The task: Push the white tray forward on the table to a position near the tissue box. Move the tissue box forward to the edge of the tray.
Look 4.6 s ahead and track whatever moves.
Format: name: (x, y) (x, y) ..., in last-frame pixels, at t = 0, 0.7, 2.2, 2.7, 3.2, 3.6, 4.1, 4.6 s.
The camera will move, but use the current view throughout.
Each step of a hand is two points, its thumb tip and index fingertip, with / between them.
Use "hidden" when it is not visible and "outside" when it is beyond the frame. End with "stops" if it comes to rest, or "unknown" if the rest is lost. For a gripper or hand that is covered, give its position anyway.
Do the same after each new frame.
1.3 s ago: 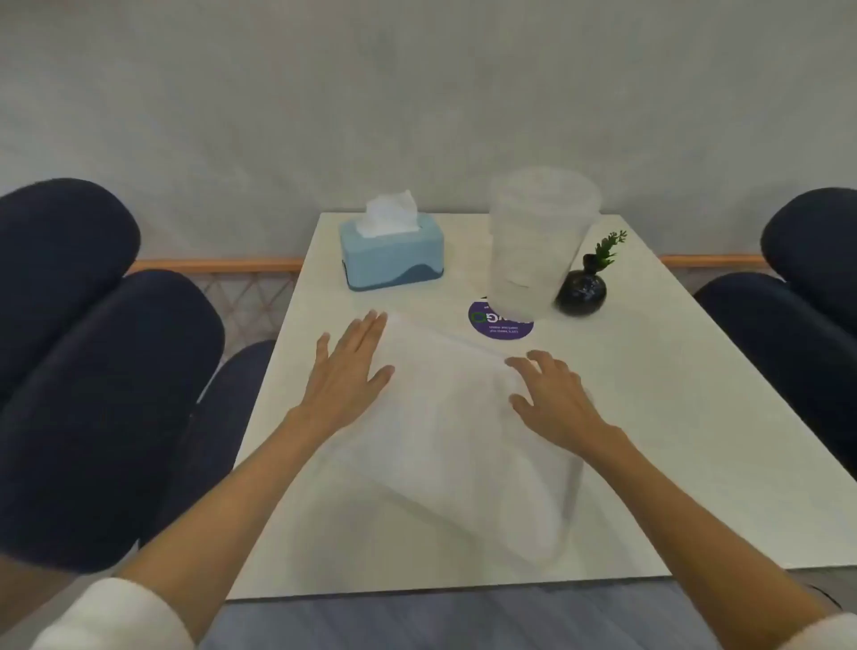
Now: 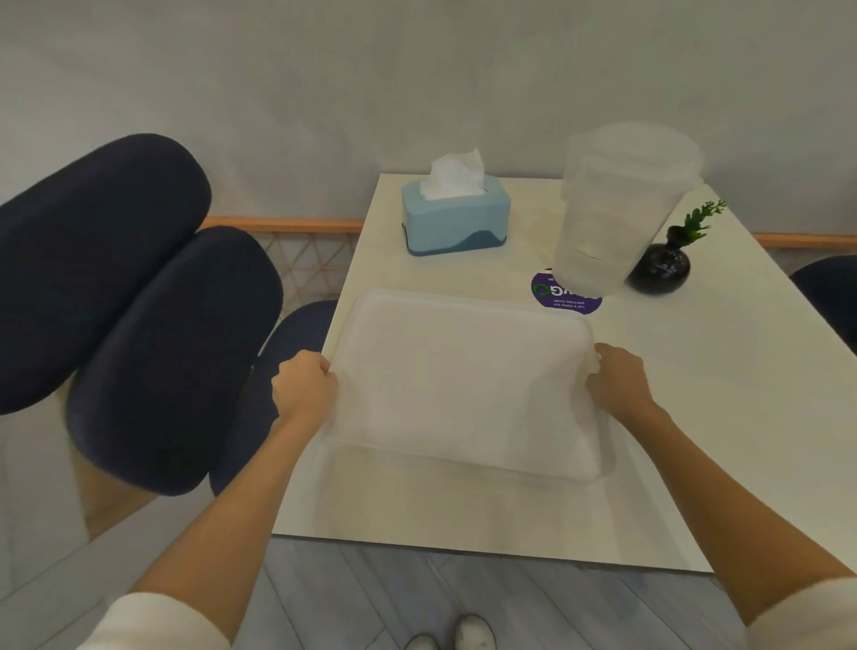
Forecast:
white plastic tray: (462, 379) (451, 391) (455, 427) stops
light blue tissue box: (457, 214) (457, 214) (457, 214) (457, 214) (451, 209) (430, 196) (430, 185) (432, 182)
left hand: (320, 374)/(333, 378) (316, 398)/(311, 399) (385, 260)/(366, 240) (419, 220)/(398, 223) (415, 196)/(394, 205) (387, 179)/(376, 186) (389, 167)/(380, 174) (398, 176)/(379, 166)
right hand: (594, 373)/(590, 360) (589, 377)/(582, 363) (542, 288)/(548, 258) (504, 218)/(510, 197) (488, 191)/(499, 186) (462, 182)/(474, 180) (460, 170)/(470, 169) (465, 171)/(482, 155)

